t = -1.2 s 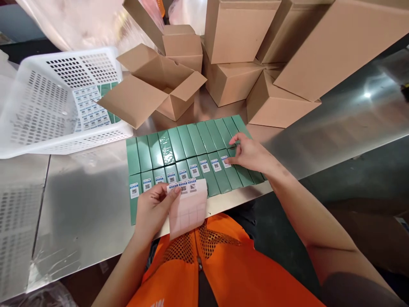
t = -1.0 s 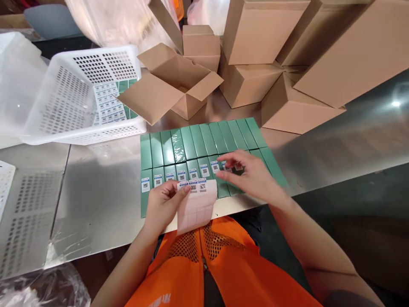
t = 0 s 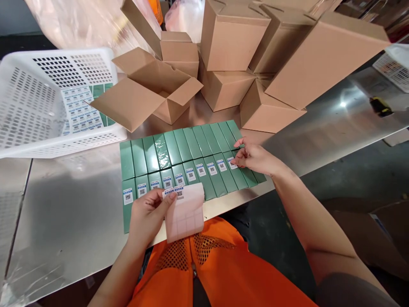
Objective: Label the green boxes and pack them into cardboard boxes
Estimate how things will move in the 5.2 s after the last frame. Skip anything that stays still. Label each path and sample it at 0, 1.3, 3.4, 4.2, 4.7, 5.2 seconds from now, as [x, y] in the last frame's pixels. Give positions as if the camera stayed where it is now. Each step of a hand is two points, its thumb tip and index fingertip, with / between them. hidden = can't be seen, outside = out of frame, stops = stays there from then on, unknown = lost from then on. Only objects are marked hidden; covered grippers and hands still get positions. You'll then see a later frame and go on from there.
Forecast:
label backing sheet: [184, 211] [186, 215] [184, 212] [170, 208] [82, 207] [84, 210]
QR code sticker: [180, 194] [242, 160] stops
QR code sticker: [169, 194] [167, 193] hidden [249, 156] stops
QR code sticker: hidden hidden hidden [185, 195] [112, 150] [126, 154]
QR code sticker: hidden hidden hidden [178, 195] [84, 179] [92, 183]
QR code sticker: hidden hidden hidden [166, 198] [65, 184] [74, 187]
left hand: [173, 192]/[164, 207] [174, 191]/[164, 208] [163, 185]/[164, 197] [155, 201]/[155, 192] [60, 189]/[64, 191] unknown
right hand: [231, 161]/[235, 149] [242, 160]/[245, 142] [238, 164]/[242, 151] [187, 196]/[172, 187] [115, 152]/[121, 151] [122, 153]/[128, 136]

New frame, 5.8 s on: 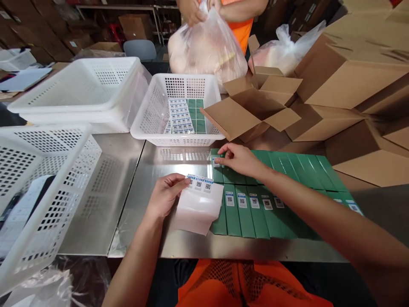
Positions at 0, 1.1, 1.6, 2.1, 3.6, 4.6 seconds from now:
label backing sheet: [199, 205] [199, 208] [201, 214] [204, 215] [216, 222] [240, 216]
QR code sticker: [208, 186] [226, 161] stops
QR code sticker: [199, 183] [201, 181] [223, 166] [238, 163] stops
QR code sticker: hidden [193, 178] [194, 180] [197, 181] [248, 163] [250, 164]
left hand: [192, 179]/[188, 182] [195, 179]/[191, 182] [198, 182]/[193, 185] [201, 184]/[195, 185] [208, 185]/[201, 195] [222, 173]/[212, 183]
right hand: [213, 162]/[218, 157] [225, 163]/[232, 153] [227, 164]/[224, 166] [238, 160]/[240, 149] [247, 163]/[249, 147] [264, 208]/[241, 192]

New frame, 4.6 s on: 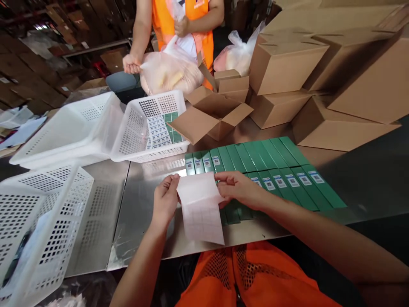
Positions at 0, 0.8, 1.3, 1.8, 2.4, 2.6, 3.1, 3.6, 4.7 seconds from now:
label backing sheet: [201, 206] [216, 202] [217, 206] [217, 205] [215, 200] [216, 202] [217, 201] [215, 202] [218, 205]
QR code sticker: hidden [226, 179] [226, 153] [225, 158] stops
QR code sticker: hidden [218, 180] [222, 188] [222, 187] [232, 152] [235, 153] [233, 155] hidden [232, 155]
QR code sticker: hidden [209, 182] [215, 189] [215, 188] [210, 182] [211, 183] [211, 182] [231, 153] [241, 153]
left hand: [181, 174]/[180, 185] [206, 182]/[198, 190] [215, 187]/[205, 195] [214, 185]/[206, 194] [211, 181]/[199, 189] [211, 182]/[199, 191] [211, 182]/[200, 190] [209, 180]/[203, 190] [208, 177]/[205, 190]
right hand: [215, 194]/[200, 186] [226, 177]/[224, 175] [223, 155]/[223, 148] [225, 158]/[225, 140] [232, 152]/[236, 154] [232, 151]/[237, 141] [232, 156]/[238, 143] [230, 153]/[234, 153] [208, 185]/[206, 185]

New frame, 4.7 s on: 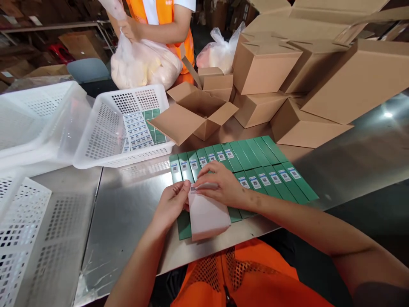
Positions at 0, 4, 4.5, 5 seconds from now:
label backing sheet: [208, 211] [208, 210] [214, 213] [210, 203]
QR code sticker: [194, 187] [239, 151] stops
left hand: [196, 182]/[193, 195] [196, 189]/[188, 194] [199, 191]/[193, 200] [189, 179]/[186, 192]

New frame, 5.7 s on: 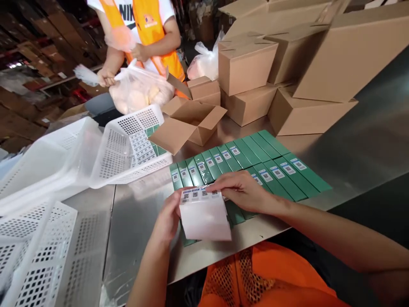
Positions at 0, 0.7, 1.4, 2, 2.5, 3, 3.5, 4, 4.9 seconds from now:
label backing sheet: [204, 215] [210, 222] [211, 223] [212, 224] [213, 223] [212, 223] [215, 221] [213, 226] [214, 220]
QR code sticker: [215, 193] [241, 140] [243, 148] stops
QR code sticker: [204, 194] [211, 199] [216, 194] [220, 188] [253, 143] stops
QR code sticker: [195, 194] [202, 199] [203, 198] [204, 198] [206, 200] [205, 200] [205, 197] [264, 141] [262, 142]
QR code sticker: [186, 196] [192, 198] [193, 198] [195, 198] [196, 198] stops
left hand: [183, 192]/[191, 192] [201, 199]/[201, 208] unknown
right hand: [219, 189]/[205, 192] [240, 147]/[242, 148] [242, 149]/[245, 135] [221, 183]/[224, 183] [252, 146]/[253, 131] [251, 147]/[255, 133] [207, 196]/[206, 195] [263, 137]/[265, 123] [215, 187]/[213, 172]

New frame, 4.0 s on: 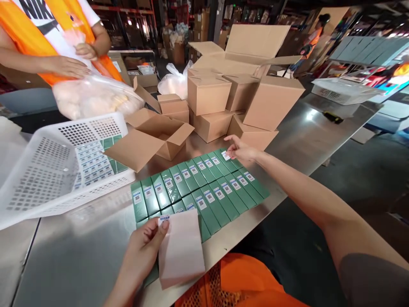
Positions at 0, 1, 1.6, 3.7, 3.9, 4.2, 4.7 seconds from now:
label backing sheet: [180, 247] [180, 241] [188, 238] hidden hidden hidden hidden
QR code sticker: [164, 220] [164, 217] [196, 203] [231, 153] stops
left hand: [172, 220]/[171, 231] [171, 216]/[172, 225] [166, 217]/[165, 231] [20, 159]/[20, 158] [2, 179]/outside [129, 211]/[134, 200] [134, 208]/[135, 198]
right hand: [225, 152]/[226, 140] [183, 203]/[181, 187] [199, 198]/[199, 201] [232, 148]/[233, 151] [239, 151]/[235, 150] [235, 156]/[229, 150] [233, 160]/[230, 148]

